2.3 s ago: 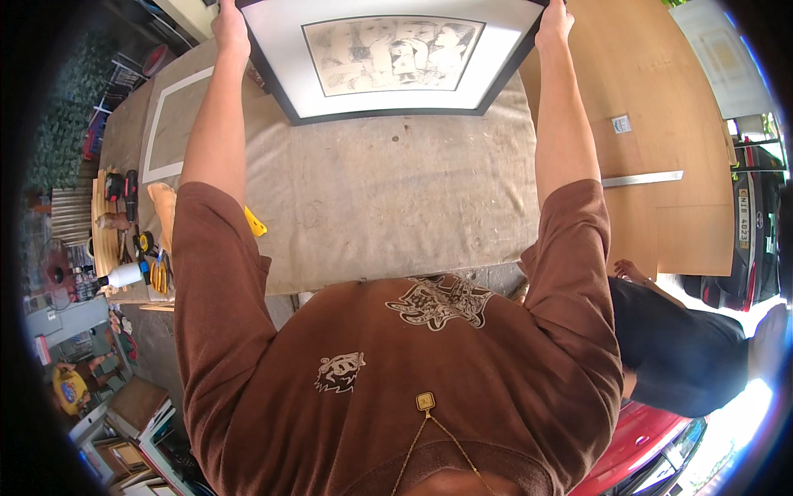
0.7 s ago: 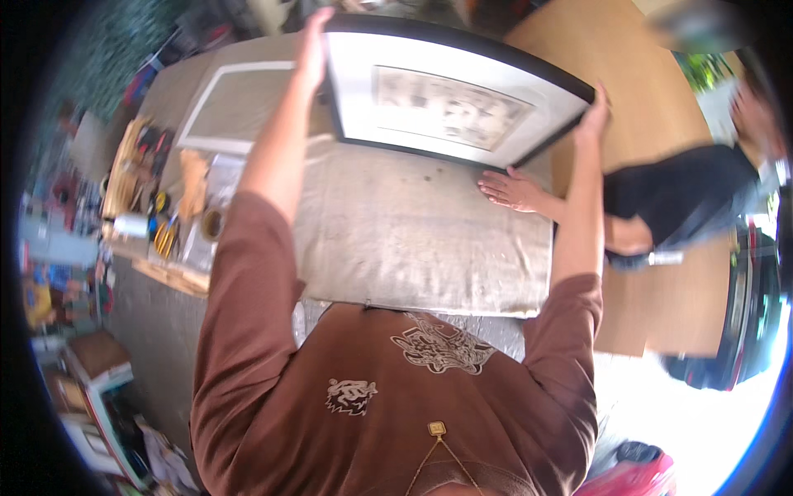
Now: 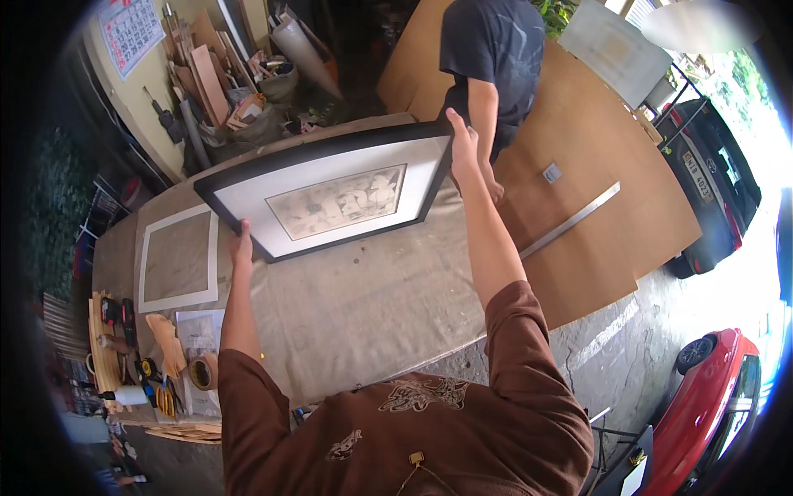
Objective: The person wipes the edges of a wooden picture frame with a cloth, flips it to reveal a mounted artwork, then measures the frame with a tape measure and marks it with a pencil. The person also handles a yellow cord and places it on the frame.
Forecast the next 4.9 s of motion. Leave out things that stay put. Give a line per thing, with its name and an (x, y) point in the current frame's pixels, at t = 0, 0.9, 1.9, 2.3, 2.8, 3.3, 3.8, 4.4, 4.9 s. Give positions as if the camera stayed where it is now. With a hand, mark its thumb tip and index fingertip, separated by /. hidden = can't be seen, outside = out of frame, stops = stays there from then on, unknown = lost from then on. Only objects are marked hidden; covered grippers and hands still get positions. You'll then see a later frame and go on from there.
black wooden picture frame with brown backing: (335, 198) (344, 189) (278, 246) (322, 300) (333, 303) (333, 307) (334, 302) (341, 304) (340, 294)
left hand: (247, 218)/(242, 223) (242, 211)/(242, 210) (353, 260)/(309, 254) (381, 360)/(377, 355) (388, 372)/(390, 369) (317, 360)/(295, 353) (289, 363)/(278, 373) (288, 356)/(291, 370) (253, 385)/(249, 387)
right hand: (449, 112)/(448, 119) (478, 145)/(464, 145) (390, 177)/(365, 188) (403, 312)/(398, 298) (422, 357)/(417, 344) (426, 343)/(429, 332) (404, 337)/(423, 324) (429, 307)/(438, 311) (427, 318)/(430, 315)

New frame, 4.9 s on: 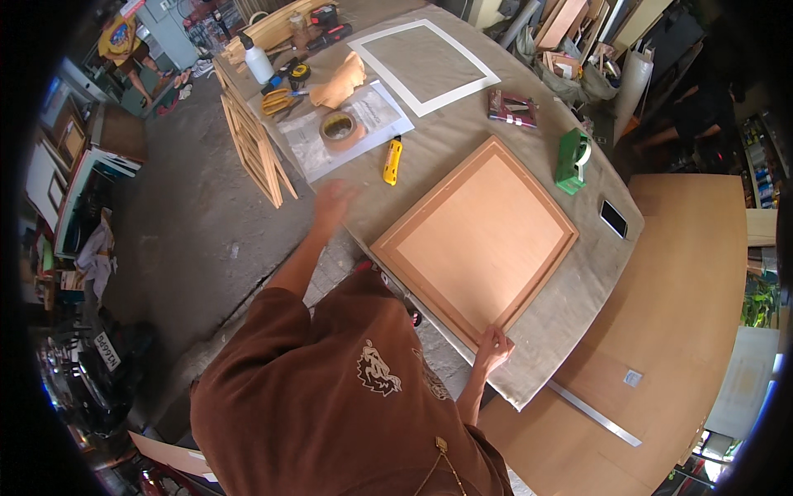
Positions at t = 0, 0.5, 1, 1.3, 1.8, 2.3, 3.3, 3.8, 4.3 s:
yellow and black tape measure: (299, 72) (299, 72) (302, 65) (313, 61) (343, 158) (349, 227) (373, 174) (373, 172) (365, 201)
black-handled awl: hidden hidden hidden hidden hidden hidden (265, 8) (395, 211) (493, 359)
left hand: (351, 187)/(345, 183) (297, 101)/(292, 102) (314, 81)/(303, 65) (319, 83)/(329, 67) (286, 53)/(282, 52) (288, 61)/(282, 63) (264, 4)/(263, 6) (382, 175)/(390, 159) (364, 190)/(362, 190)
right hand: (491, 329)/(494, 331) (471, 288)/(470, 295) (399, 205)/(403, 210) (363, 114)/(374, 120) (361, 155)/(360, 157) (360, 221)/(356, 224) (362, 183)/(385, 179) (386, 201)/(385, 208) (486, 350)/(492, 355)

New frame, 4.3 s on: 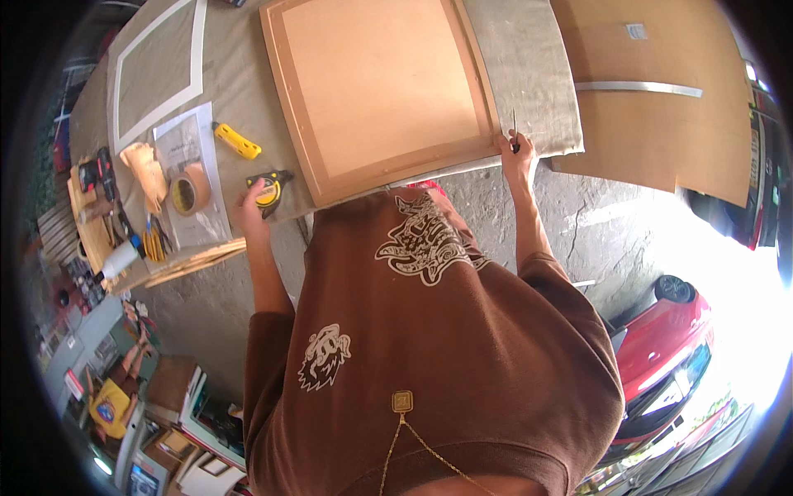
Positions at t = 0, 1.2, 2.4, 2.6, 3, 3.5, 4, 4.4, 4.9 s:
yellow and black tape measure: (266, 191) (430, 210) (273, 208) (273, 207) (299, 205) (346, 182) (349, 181) stops
black-handled awl: (514, 136) (451, 180) (497, 155) (496, 155) (489, 155) stops
left hand: (258, 183)/(258, 182) (444, 220)/(431, 189) (278, 216)/(265, 199) (279, 215)/(266, 197) (314, 209)/(294, 195) (356, 188)/(344, 177) (353, 180)/(349, 171) stops
right hand: (500, 137)/(509, 133) (439, 193)/(435, 181) (483, 156)/(490, 150) (483, 157)/(490, 150) (478, 160)/(486, 161) (475, 157)/(481, 152) stops

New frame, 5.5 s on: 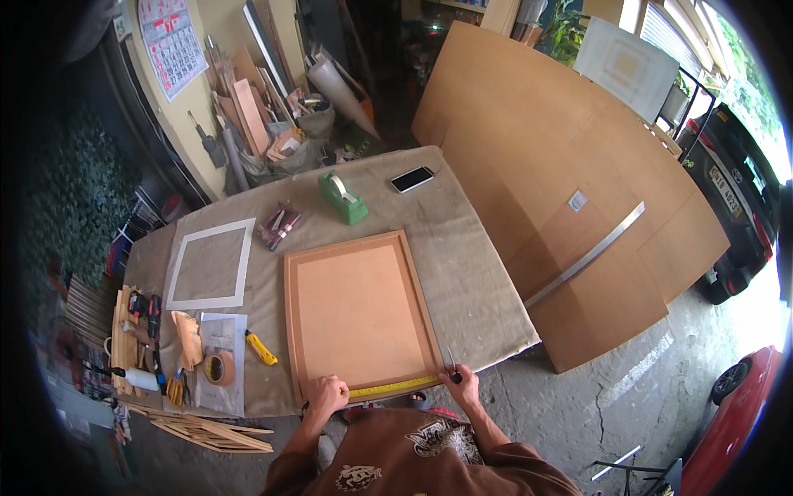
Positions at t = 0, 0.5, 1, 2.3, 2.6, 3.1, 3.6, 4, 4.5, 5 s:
right hand: (440, 376)/(450, 370) (440, 376)/(450, 370) (441, 376)/(450, 370) (442, 374)/(451, 369) (449, 369)/(451, 368) (454, 364)/(454, 368) (452, 364)/(452, 368) (448, 365)/(450, 368) (441, 374)/(452, 371) (441, 373)/(451, 369)

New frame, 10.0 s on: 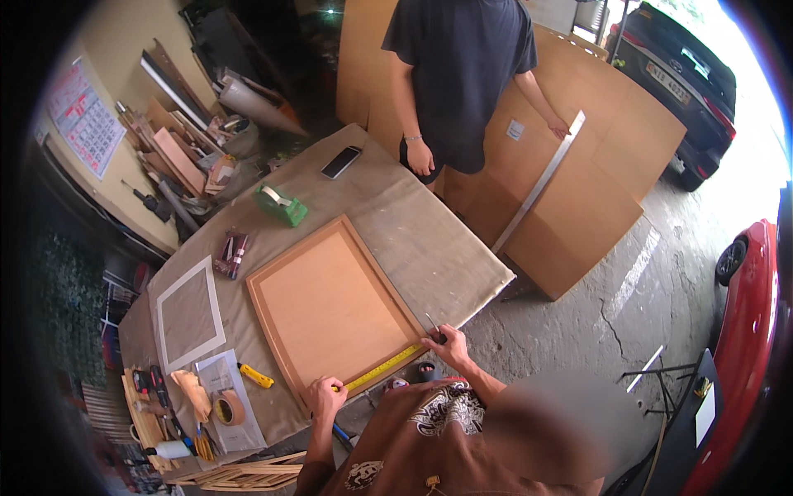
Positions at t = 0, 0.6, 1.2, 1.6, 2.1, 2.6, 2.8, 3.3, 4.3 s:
yellow and black tape measure: (337, 389) (336, 388) (338, 389) (337, 389) (333, 389) (282, 419) (282, 418) (333, 397) (338, 394)
black-handled awl: (437, 331) (438, 334) (436, 333) (441, 331) (442, 330) (445, 329) (445, 329) (445, 330) (407, 370)
left hand: (343, 388)/(341, 387) (342, 388)/(340, 387) (342, 388)/(341, 389) (340, 387)/(338, 387) (338, 390)/(335, 387) (291, 421)/(287, 414) (291, 420)/(287, 413) (337, 396)/(335, 388) (337, 394)/(338, 391)
right hand: (424, 342)/(435, 336) (423, 342)/(433, 336) (425, 340)/(435, 335) (429, 340)/(435, 331) (430, 338)/(434, 329) (433, 338)/(437, 330) (433, 338)/(437, 330) (431, 338)/(435, 331) (426, 378)/(413, 366)

